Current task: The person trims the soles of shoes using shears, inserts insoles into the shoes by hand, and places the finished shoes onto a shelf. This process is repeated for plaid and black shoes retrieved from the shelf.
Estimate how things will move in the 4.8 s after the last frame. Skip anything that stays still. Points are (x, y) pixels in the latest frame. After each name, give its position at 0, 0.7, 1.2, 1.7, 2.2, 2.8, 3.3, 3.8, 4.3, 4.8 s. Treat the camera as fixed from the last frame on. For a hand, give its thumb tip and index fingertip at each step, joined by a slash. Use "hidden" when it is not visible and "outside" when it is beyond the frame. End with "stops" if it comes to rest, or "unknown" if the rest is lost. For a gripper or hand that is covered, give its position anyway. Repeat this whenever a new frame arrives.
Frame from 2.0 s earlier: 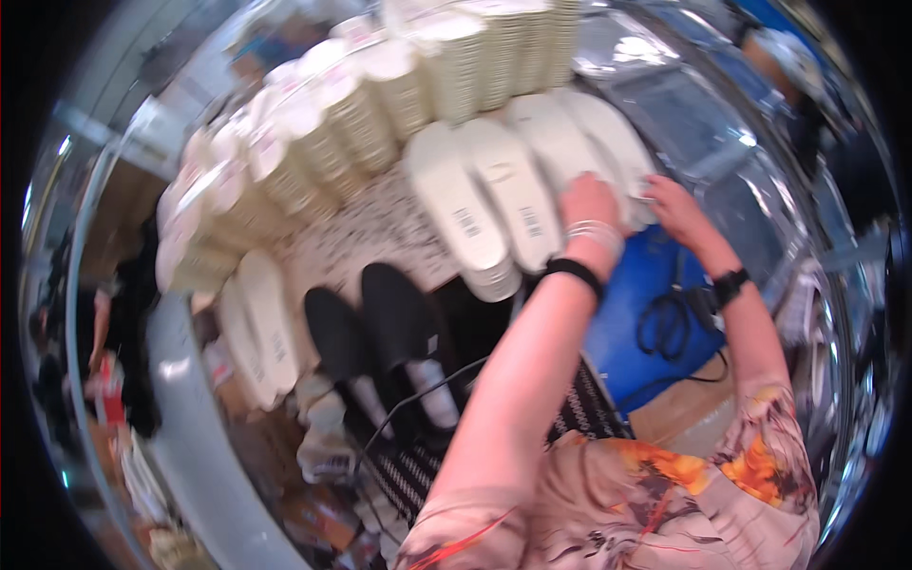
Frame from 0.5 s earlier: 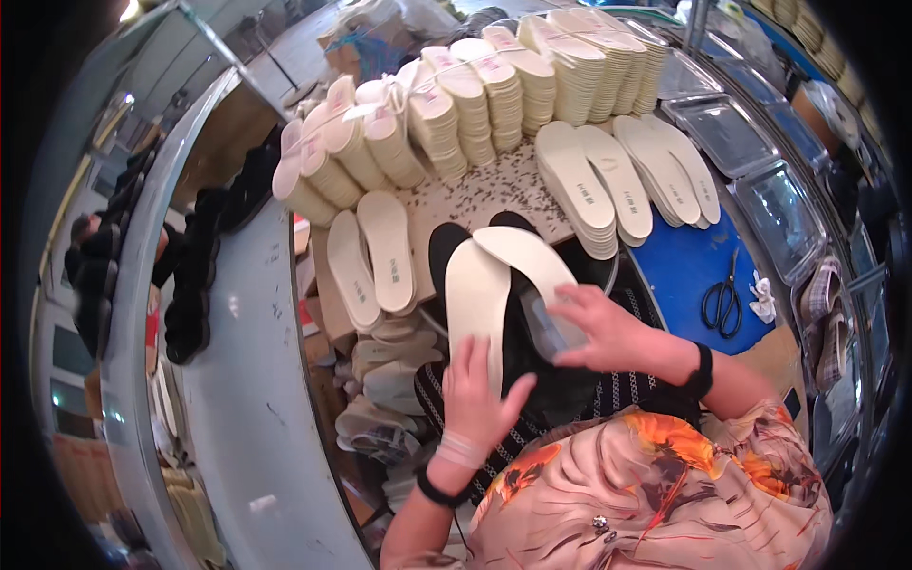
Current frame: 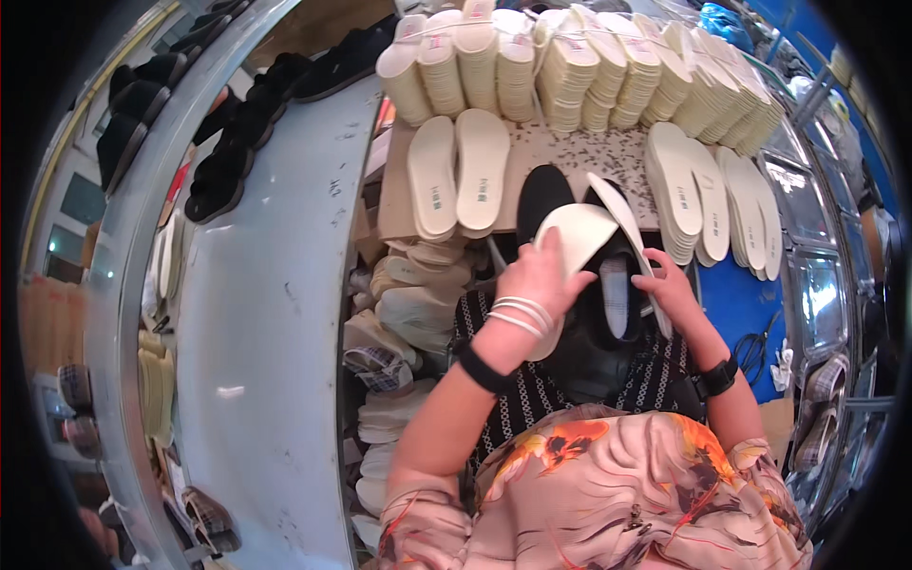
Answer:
pair of black slip-on shoes: (581, 249) (581, 249) (583, 235) (581, 240) (603, 244) (232, 374) (198, 295) (198, 288) (197, 278) (197, 267)
cream insole: (563, 264) (546, 313) (539, 290) hidden hidden hidden hidden hidden hidden hidden
cream insole: (631, 242) (620, 321) (603, 313) (608, 308) (614, 303) hidden hidden hidden hidden hidden
pair of plaid shoes: (819, 410) (819, 410) (819, 410) (819, 410) (819, 410) (819, 410) (819, 410) (819, 410) (837, 307) (820, 234)
left hand: (583, 278)/(548, 234) (551, 315)/(545, 314) (547, 255)/(542, 260) (548, 285)/(539, 264) (575, 269)/(563, 267) (210, 379)/(202, 376) (164, 304)/(164, 304) (284, 213)/(287, 195) (590, 315)/(594, 290) (686, 290)/(682, 257)
right hand: (636, 279)/(644, 252) (620, 332)/(623, 331) (597, 284)/(596, 290) (606, 306)/(602, 299) (648, 289)/(650, 277) (576, 316)/(573, 304) (550, 332)/(550, 321) (732, 285)/(735, 277) (821, 330)/(829, 318) (827, 292)/(831, 301)

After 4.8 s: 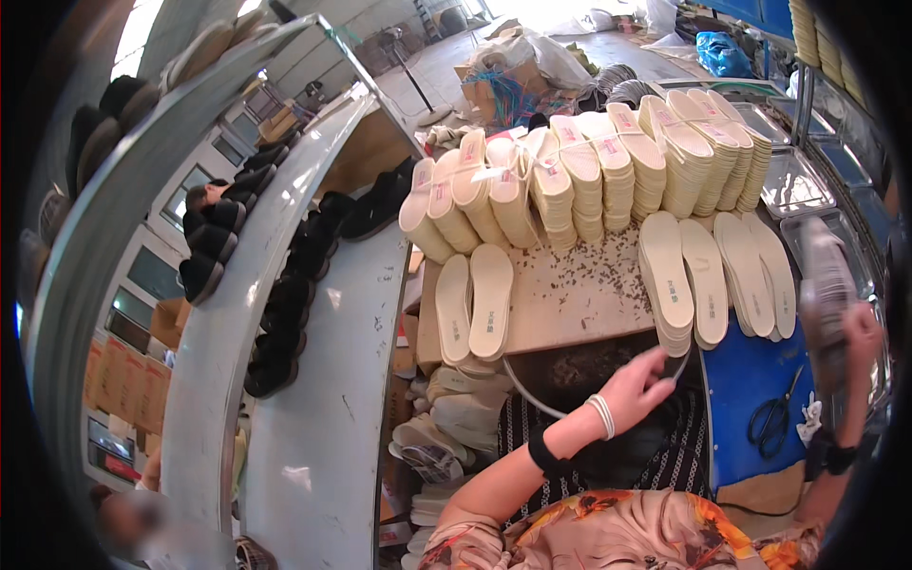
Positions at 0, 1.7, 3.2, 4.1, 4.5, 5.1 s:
black-handled shears: (774, 418) (731, 398) (608, 414) (605, 425) (650, 400) (659, 373)
pair of plaid shoes: (826, 299) (529, 402) (500, 378) (541, 388) (567, 371) (600, 349)
left hand: (675, 391)/(675, 359) (512, 421)/(516, 397) (497, 374)/(523, 370) (534, 389)/(549, 387) (549, 355)/(555, 366) (608, 371)/(607, 353)
right hand: (856, 348)/(860, 358) (726, 405)/(711, 381) (611, 435)/(615, 396) (615, 437)/(608, 406) (637, 425)/(642, 399) (642, 387)/(668, 358)

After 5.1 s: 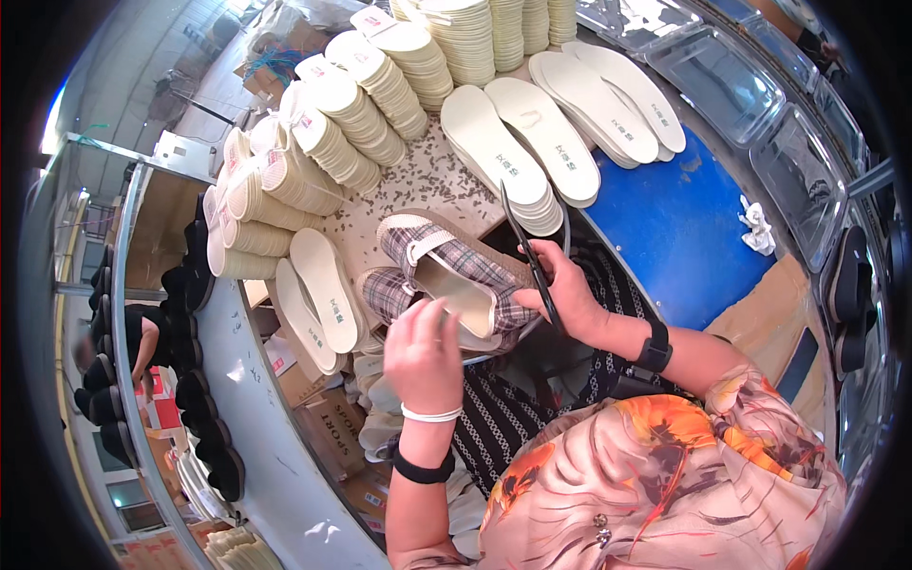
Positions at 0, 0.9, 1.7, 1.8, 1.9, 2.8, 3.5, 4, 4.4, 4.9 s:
black-handled shears: (533, 264) (541, 261) (524, 312) (523, 307) (531, 286) (431, 396) (423, 416) (435, 440) (449, 451) (539, 247)
pair of plaid shoes: (445, 288) (454, 281) (439, 303) (436, 300) (433, 301) outside outside outside outside hidden
left hand: (458, 314)/(443, 297) (370, 279)/(369, 275) (503, 362)/(468, 333) (510, 357)/(474, 332) (512, 342)/(478, 342) unknown
right hand: (516, 299)/(527, 249) (520, 292)/(536, 247) (512, 333)/(518, 294) (516, 328)/(519, 291) (523, 310)/(524, 276) (440, 415)/(430, 397) (434, 435)/(419, 424) (446, 456)/(434, 441) (442, 472)/(438, 450) (541, 286)/(527, 254)

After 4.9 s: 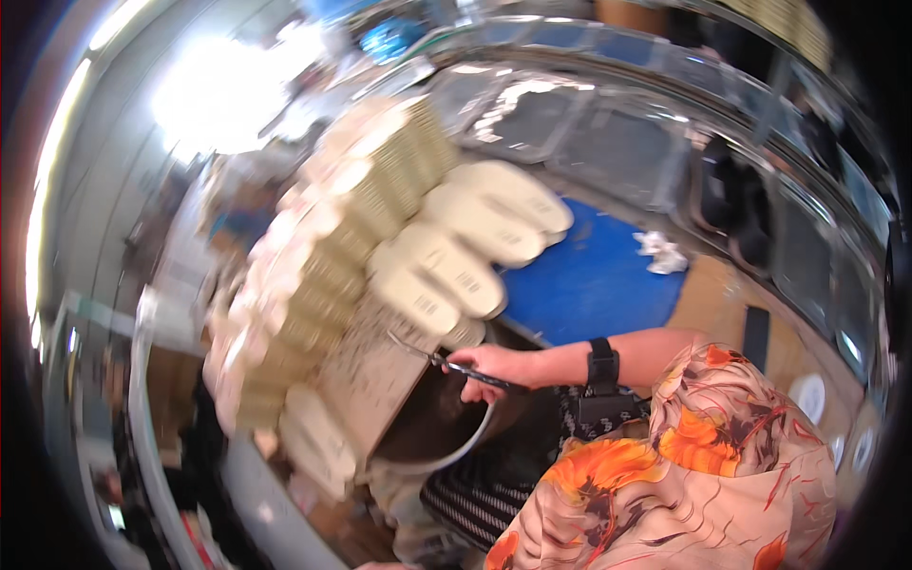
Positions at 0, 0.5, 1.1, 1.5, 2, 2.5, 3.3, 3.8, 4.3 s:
black-handled shears: (456, 368) (728, 221) (718, 131) (420, 482) (440, 391) (458, 382) (438, 429) (469, 411) (479, 432)
pair of black slip-on shoes: (734, 202) (720, 183) (698, 183) (387, 411) (409, 424) (407, 446) (417, 515) (422, 500) (412, 483)
left hand: outside/(412, 569) (514, 406)/(519, 393) (488, 435)/(485, 419) (383, 431)/(380, 425) (409, 446)/(401, 455) (398, 466)/(402, 464) (417, 546)/(407, 526) (413, 533)/(410, 512) (407, 516)/(401, 499)
right hand: (463, 396)/(451, 374) (746, 245)/(746, 202) (701, 145)/(712, 111) (448, 455)/(407, 444) (445, 407)/(440, 388) (461, 402)/(455, 389) (472, 442)/(440, 417) (496, 427)/(477, 403) (505, 444)/(478, 424)

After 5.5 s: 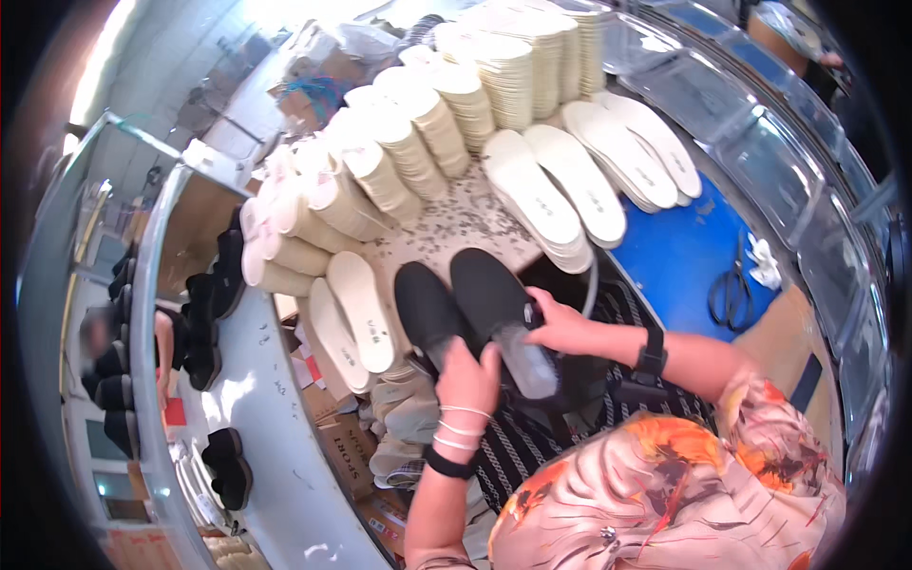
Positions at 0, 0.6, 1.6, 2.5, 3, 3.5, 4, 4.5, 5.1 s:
pair of black slip-on shoes: (477, 321) (397, 357) (95, 303) hidden hidden hidden hidden hidden hidden
pair of plaid shoes: hidden hidden hidden hidden hidden (888, 334) (870, 221) (468, 343) (483, 321)
left hand: (485, 354)/(461, 344) (375, 345)/(346, 350) (105, 304)/(97, 311) (566, 394)/(592, 344) (604, 362)/(605, 339) (603, 362)/(593, 339) (605, 356)/(600, 331) (466, 354)/(434, 345) (486, 334)/(477, 345)
right hand: (518, 343)/(523, 291) (558, 271)/(545, 265) (601, 366)/(610, 357) (552, 339)/(543, 328) (876, 392)/(879, 396) (839, 287)/(838, 278) (875, 252)/(871, 238) (511, 377)/(514, 366) (735, 293)/(749, 278)

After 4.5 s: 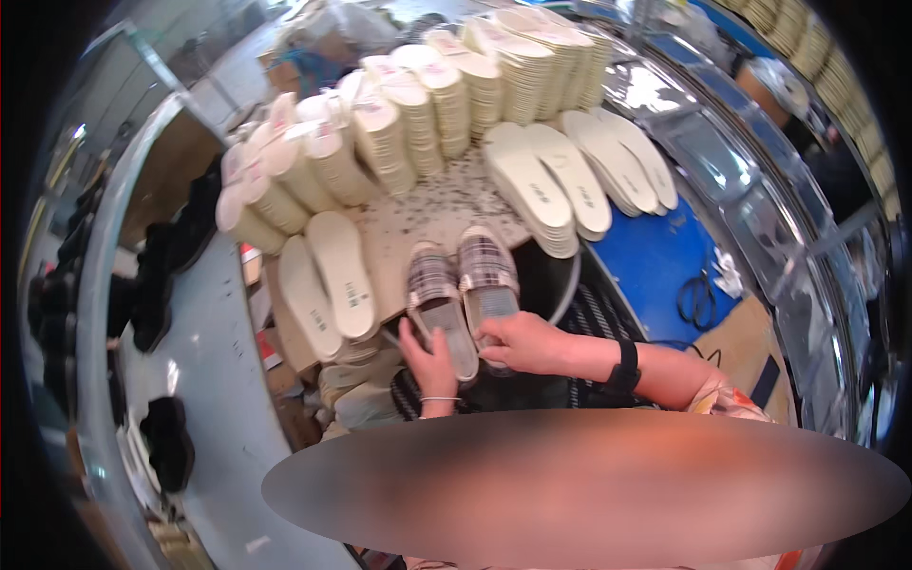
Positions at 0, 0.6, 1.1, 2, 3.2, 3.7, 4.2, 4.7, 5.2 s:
black-handled shears: (698, 295) (692, 295) (563, 305) (538, 336) (500, 360) (525, 362) (693, 284) (666, 303) hidden
pair of plaid shoes: (463, 296) (467, 288) (439, 371) (431, 362) (403, 350) (430, 356) (453, 295) (453, 316) (453, 316)
left hand: (435, 331)/(402, 320) (458, 310)/(447, 321) (420, 400)/(419, 377) (415, 386)/(413, 368) (398, 401)/(423, 382) (403, 369)/(434, 354) (490, 368)/(458, 337) (377, 317)/(369, 290) (298, 179)/(279, 161)
right hand: (487, 350)/(489, 340) (690, 295)/(703, 283) (576, 347)/(556, 301) (559, 366)/(544, 330) (531, 379)/(510, 346) (547, 382)/(530, 351) (681, 279)/(692, 269) (474, 233)/(463, 213) (333, 171)/(326, 153)

